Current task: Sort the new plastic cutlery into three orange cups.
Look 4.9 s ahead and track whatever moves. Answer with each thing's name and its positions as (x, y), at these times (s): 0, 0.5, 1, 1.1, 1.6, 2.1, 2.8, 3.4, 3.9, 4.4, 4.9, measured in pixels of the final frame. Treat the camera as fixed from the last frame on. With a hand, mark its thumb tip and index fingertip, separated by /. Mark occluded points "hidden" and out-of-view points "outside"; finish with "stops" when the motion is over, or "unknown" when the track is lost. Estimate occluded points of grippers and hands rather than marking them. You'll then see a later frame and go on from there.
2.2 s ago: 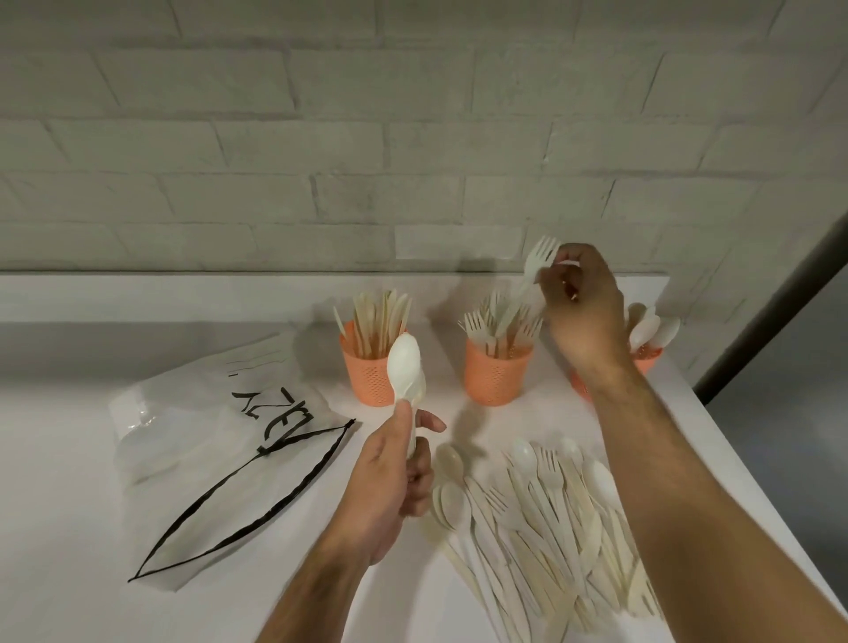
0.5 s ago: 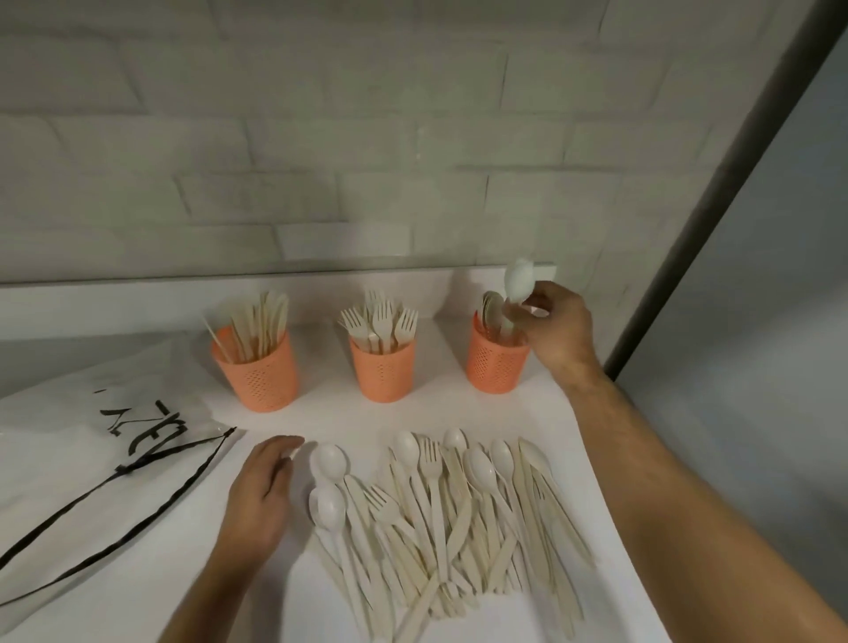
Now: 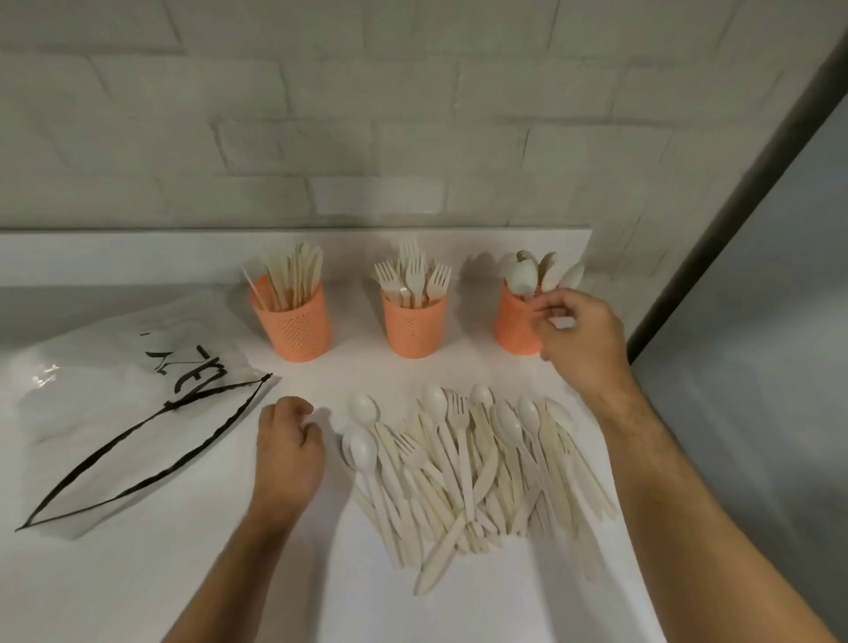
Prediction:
bunch of white plastic spoons and mixed cutlery: (374, 477) (381, 466) (373, 448) (366, 440) (372, 450) (378, 442) (369, 424) (308, 439) (245, 370) (284, 389) (292, 392)
bunch of mixed plastic forks and knives: (447, 471) (445, 468) (444, 472) (442, 465) (433, 473) (424, 456) (403, 440) (371, 435) (386, 386) (373, 385) (374, 388)
left hand: (306, 425)/(312, 418) (405, 458)/(363, 475) (355, 478)/(339, 445) (339, 475)/(332, 444) (341, 467)/(335, 459) (390, 485)/(366, 476) (368, 447)/(356, 464) (318, 422)/(324, 449) (272, 393)/(261, 419) (310, 391)/(311, 389) (320, 386)/(313, 403)
right hand: (538, 318)/(528, 306) (423, 471)/(461, 475) (433, 518)/(469, 524) (448, 523)/(471, 524) (470, 450)/(485, 451) (417, 486)/(444, 487) (400, 479)/(423, 473) (403, 476)/(406, 473) (366, 417)/(376, 430) (328, 399)/(340, 398) (333, 408)/(346, 410)

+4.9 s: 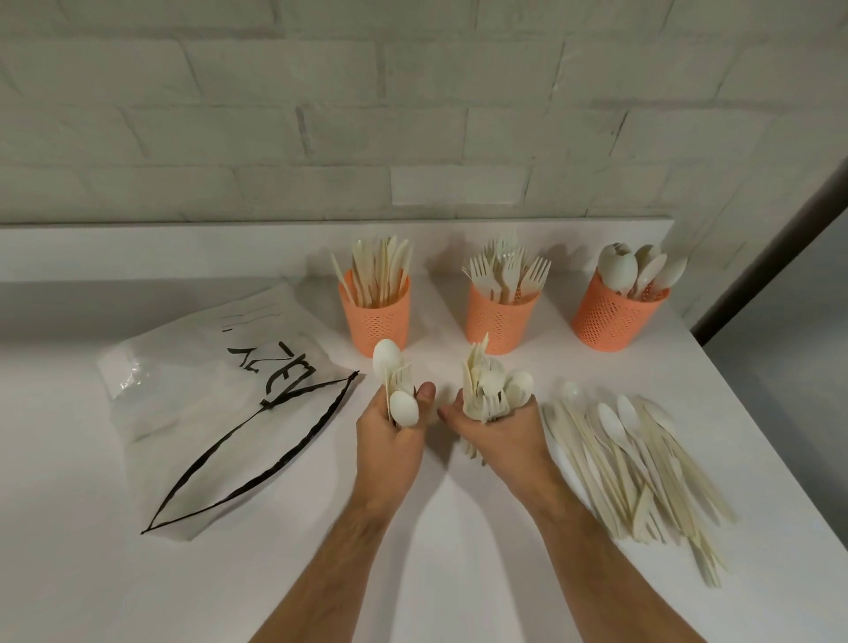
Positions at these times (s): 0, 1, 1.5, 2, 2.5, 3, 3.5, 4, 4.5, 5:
bunch of white plastic spoons and mixed cutlery: (398, 391) (453, 381) (427, 354) (398, 367) (361, 349) (337, 352) (315, 353) (296, 356) (315, 359) (315, 362)
bunch of mixed plastic forks and knives: (489, 388) (487, 351) hidden hidden hidden hidden hidden hidden hidden hidden
bunch of cream plastic knives: hidden hidden hidden (443, 373) (416, 359) (391, 362) (382, 349) (369, 250) (361, 270) hidden
left hand: (428, 386)/(423, 404) (503, 411)/(504, 402) (471, 391)/(457, 346) (446, 391)/(458, 366) (411, 369)/(407, 343) (370, 371)/(384, 346) (350, 363)/(362, 354) (337, 371)/(340, 367) (364, 379)/(368, 354) (357, 374)/(354, 370)
right hand: (444, 409)/(459, 411) (455, 357)/(434, 380) (439, 381)/(448, 379) (434, 378)/(436, 387) (404, 365)/(401, 373) (380, 353)/(378, 367) (373, 349)/(371, 352) (354, 264)/(372, 271) (347, 364)/(344, 361) (371, 324)/(369, 325)

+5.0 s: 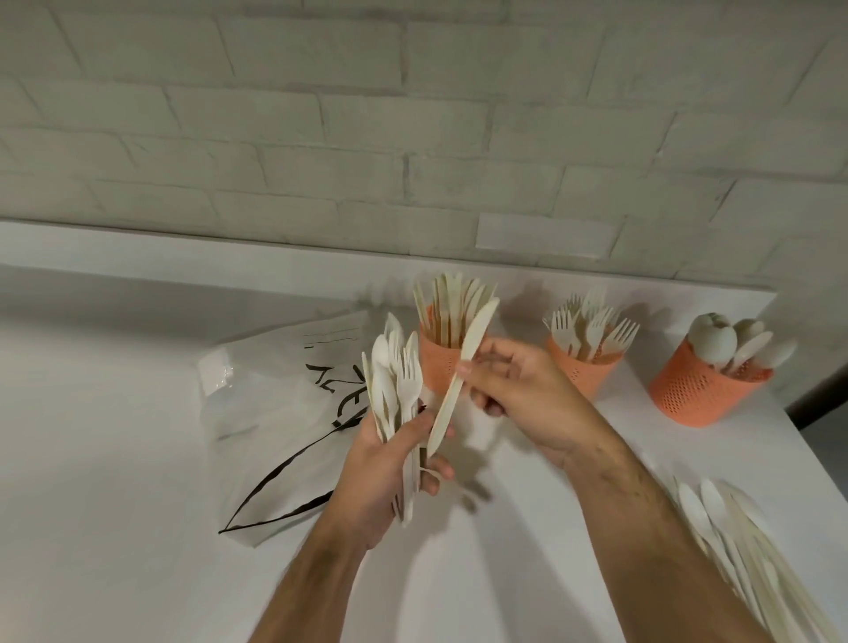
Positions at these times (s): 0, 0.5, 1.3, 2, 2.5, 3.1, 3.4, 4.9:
bunch of white plastic spoons and mixed cutlery: (398, 395) (408, 391) (435, 373) (419, 387) (406, 385) (415, 384) (435, 379) (453, 390)
cream plastic knife: (462, 375) (467, 302) hidden hidden hidden hidden hidden hidden
cream plastic knife: hidden hidden (446, 390) (469, 406) (491, 264) hidden hidden hidden
left hand: (436, 414)/(432, 408) (427, 408)/(415, 389) (455, 405)/(459, 392) (447, 407)/(459, 405) (413, 400)/(433, 409) (429, 409)/(449, 430) (438, 442)/(453, 448) (466, 423)/(470, 454)
right hand: (457, 367)/(454, 367) (464, 299)/(473, 288) (435, 411)/(446, 431) (475, 379)/(469, 395) (495, 256)/(493, 259) (459, 351)/(443, 345) (432, 403)/(432, 404) (454, 406)/(455, 411)

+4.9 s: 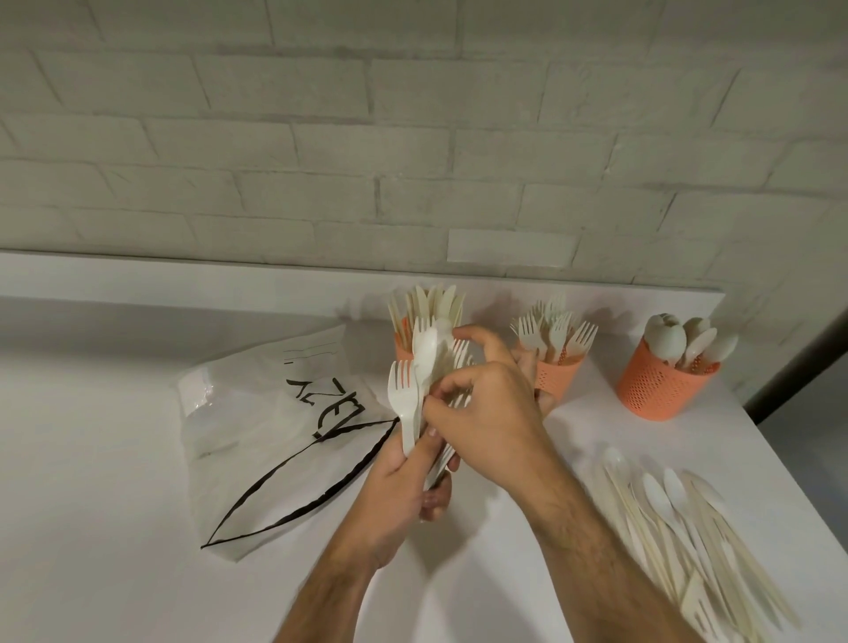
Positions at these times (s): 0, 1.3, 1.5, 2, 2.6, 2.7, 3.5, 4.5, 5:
bunch of white plastic spoons and mixed cutlery: (424, 394) (382, 378) (397, 372) (443, 376) (449, 377) (449, 377) (445, 374) (434, 375) (436, 376)
left hand: (437, 424)/(442, 453) (390, 400)/(404, 398) (412, 396)/(424, 400) (487, 417)/(488, 396) (492, 418)/(491, 391) (492, 417)/(490, 385) (488, 418)/(475, 369) (462, 406)/(473, 402) (468, 408)/(468, 385)
right hand: (425, 409)/(426, 413) (450, 320)/(442, 315) (432, 370)/(431, 367) (465, 378)/(475, 394) (464, 394)/(476, 404) (462, 397)/(478, 403) (449, 388)/(462, 384) (463, 377)/(462, 369) (450, 381)/(457, 373)

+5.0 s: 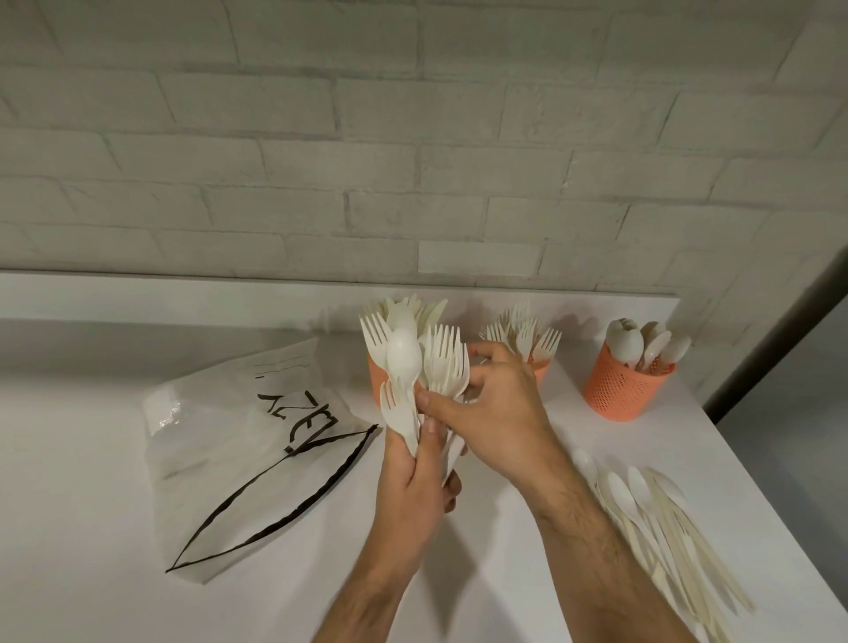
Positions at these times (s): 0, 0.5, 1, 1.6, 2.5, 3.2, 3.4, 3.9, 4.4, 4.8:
bunch of white plastic spoons and mixed cutlery: (404, 384) (407, 386) (421, 386) (421, 385) (420, 395) (445, 387) (444, 385) (436, 398) (434, 385) (438, 380)
bunch of white plastic forks: (447, 378) (456, 372) (476, 373) (493, 372) (552, 317) (523, 346) (523, 346) hidden hidden hidden
left hand: (435, 415)/(436, 392) (445, 404)/(461, 407) (454, 400)/(473, 375) (470, 391)/(469, 384) (449, 409)/(456, 428) (465, 430)/(471, 393) (465, 437)/(465, 392) (436, 403)/(467, 426) (450, 416)/(462, 383) (457, 421)/(469, 381)
right hand: (417, 389)/(424, 381) (433, 363)/(432, 344) (431, 388)/(439, 348) (450, 377)/(469, 326) (530, 339)/(548, 343) (453, 418)/(457, 405) (442, 432)/(452, 421) (441, 412)/(454, 422) (437, 377)/(456, 396) (422, 396)/(442, 405)

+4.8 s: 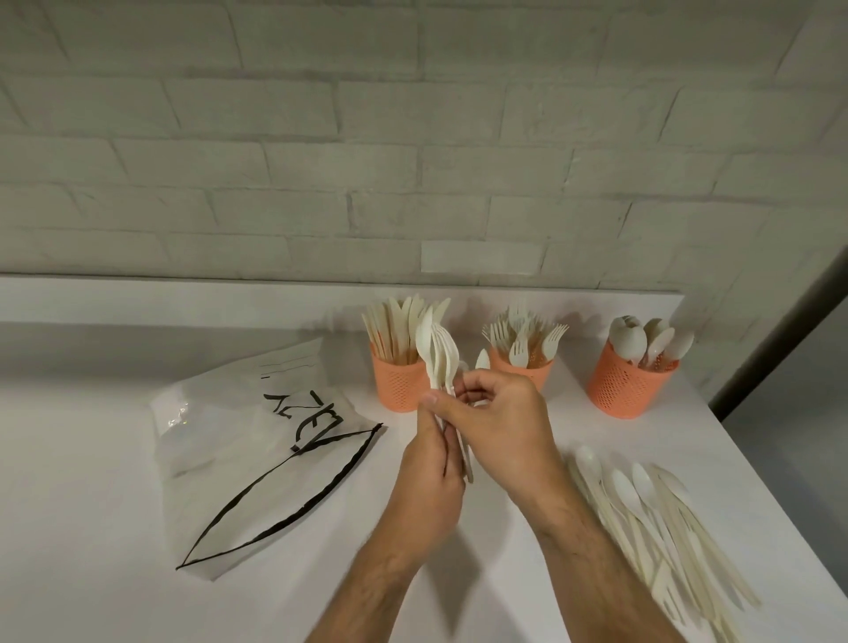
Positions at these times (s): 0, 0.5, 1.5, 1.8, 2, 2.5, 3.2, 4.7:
bunch of white plastic spoons and mixed cutlery: (441, 378) (450, 377) (439, 384) (414, 386) (421, 397) (437, 395) (493, 407) (575, 424)
small bunch of white plastic forks: hidden (486, 373) (514, 372) (542, 365) (563, 334) (559, 316) (547, 338) hidden
left hand: (461, 418)/(472, 379) (473, 426)/(475, 367) (466, 411)/(467, 358) (444, 423)/(434, 369) (440, 439)/(446, 403) (450, 419)/(460, 410) (517, 419)/(519, 400) (551, 424)/(589, 467)
right hand: (426, 394)/(446, 402) (450, 381)/(443, 366) (507, 360)/(482, 382) (530, 356)/(516, 365) (545, 334)/(527, 356) (537, 330)/(548, 326) (504, 397)/(500, 408) (578, 414)/(570, 417)

